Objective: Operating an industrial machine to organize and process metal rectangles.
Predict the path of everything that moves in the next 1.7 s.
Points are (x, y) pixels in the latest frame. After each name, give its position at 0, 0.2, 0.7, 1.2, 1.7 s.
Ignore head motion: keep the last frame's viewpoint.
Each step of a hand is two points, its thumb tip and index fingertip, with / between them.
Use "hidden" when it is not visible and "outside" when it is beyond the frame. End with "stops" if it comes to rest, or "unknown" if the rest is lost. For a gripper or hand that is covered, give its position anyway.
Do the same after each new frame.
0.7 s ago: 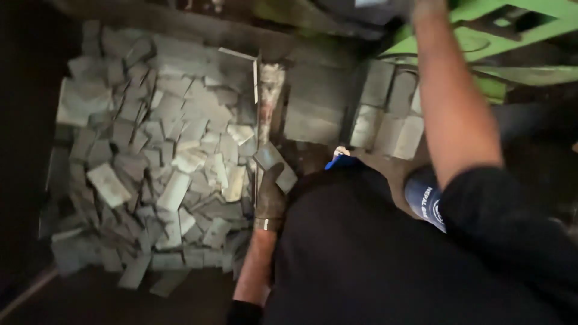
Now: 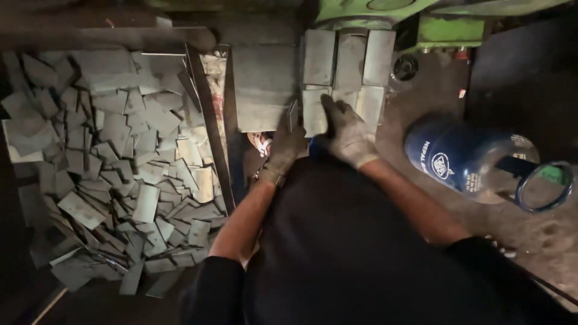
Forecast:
small bunch of flat metal rectangles: (293, 116) (298, 112) (258, 129) (224, 137) (292, 113)
left hand: (299, 124)/(292, 97) (301, 126)/(295, 97) (268, 132)/(259, 110) (235, 139)/(240, 135) (298, 126)/(294, 100)
right hand: (317, 127)/(327, 91) (318, 129)/(322, 90) (244, 30)/outside (253, 46)/(256, 22) (362, 133)/(369, 114)

